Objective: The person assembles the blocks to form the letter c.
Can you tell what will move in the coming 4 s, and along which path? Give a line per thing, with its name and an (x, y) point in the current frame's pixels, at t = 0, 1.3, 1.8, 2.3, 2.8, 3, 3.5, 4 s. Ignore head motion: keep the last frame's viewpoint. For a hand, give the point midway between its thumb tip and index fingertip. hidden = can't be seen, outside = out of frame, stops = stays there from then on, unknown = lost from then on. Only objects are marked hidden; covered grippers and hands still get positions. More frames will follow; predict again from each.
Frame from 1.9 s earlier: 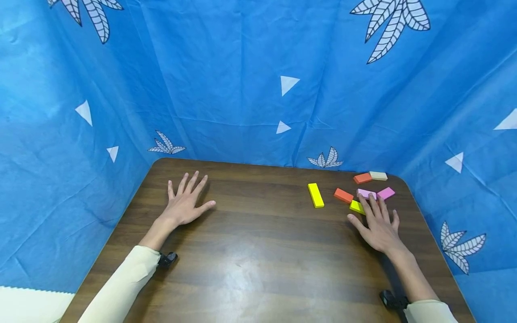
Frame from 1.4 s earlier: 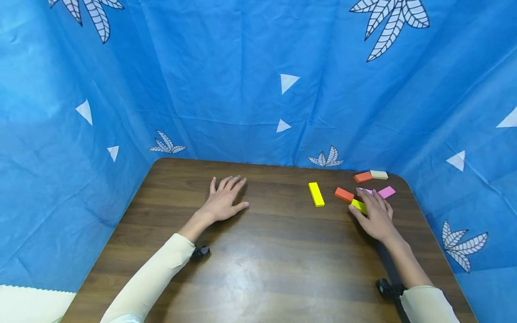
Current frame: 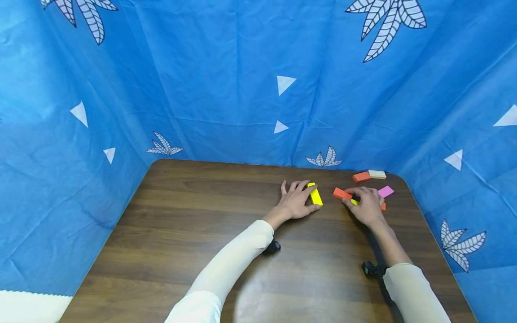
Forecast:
long yellow block: (315, 195) (287, 192) (273, 197) (259, 202) (246, 207) (243, 208) (237, 210) (237, 211)
orange block: (343, 195) (333, 193) (319, 193) (304, 193) (295, 193) (291, 193) (279, 193) (266, 191)
left hand: (319, 196) (290, 194) (275, 200) (261, 205) (248, 209) (244, 210) (237, 214) (235, 211)
right hand: (347, 197) (337, 193) (322, 193) (307, 193) (296, 192) (292, 193) (280, 194) (266, 191)

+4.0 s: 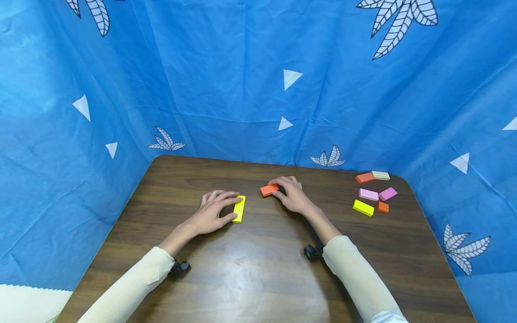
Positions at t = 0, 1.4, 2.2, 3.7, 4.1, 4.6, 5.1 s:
orange block: (269, 189) (251, 188) stops
right hand: (269, 189) (250, 187) (247, 186) (310, 192) (338, 198) (359, 202) (366, 206)

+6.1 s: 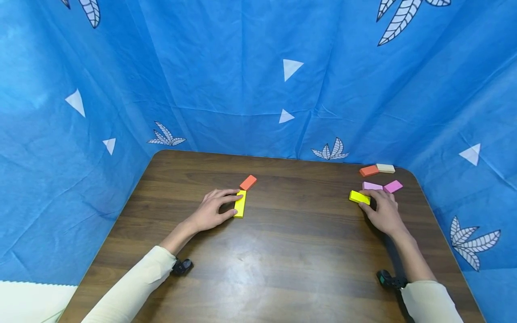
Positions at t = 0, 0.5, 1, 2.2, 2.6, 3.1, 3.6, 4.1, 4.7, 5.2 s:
short yellow block: (359, 197) (347, 192) (335, 187) (306, 181) (296, 179) (283, 177) (275, 176) (269, 174) (264, 174) (263, 174)
right hand: (363, 200) (350, 193) (337, 187) (307, 182) (296, 180) (283, 177) (276, 175) (269, 174) (263, 174) (262, 174)

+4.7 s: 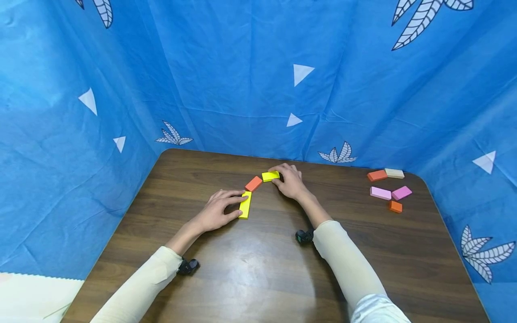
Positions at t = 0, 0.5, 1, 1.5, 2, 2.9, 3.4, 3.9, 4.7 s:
light pink block: (380, 193) (380, 193) (380, 193) (380, 193) (380, 193) (380, 192) (378, 193) (379, 193) (365, 191)
right hand: (270, 176) (269, 176) (276, 174) (304, 178) (340, 187) (386, 194) (386, 195) (387, 196) (373, 193)

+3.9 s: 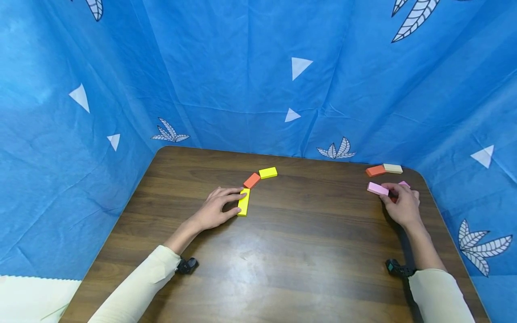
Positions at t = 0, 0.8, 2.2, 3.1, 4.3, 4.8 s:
light pink block: (378, 189) (364, 187) (343, 184) (327, 180) (307, 175) (298, 173)
right hand: (386, 192) (372, 190) (350, 185) (333, 182) (312, 177) (302, 174)

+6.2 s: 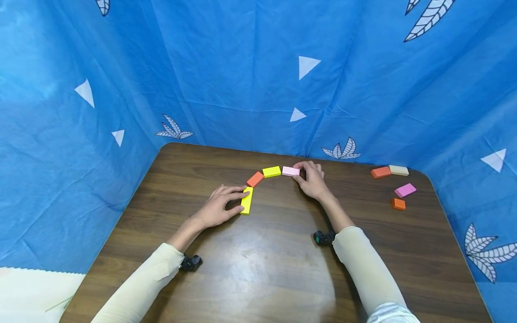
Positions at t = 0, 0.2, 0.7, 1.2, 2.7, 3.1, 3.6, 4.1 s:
right hand: (294, 172) (294, 172) (294, 172) (293, 171) (388, 174) (386, 172) (386, 176) (387, 177)

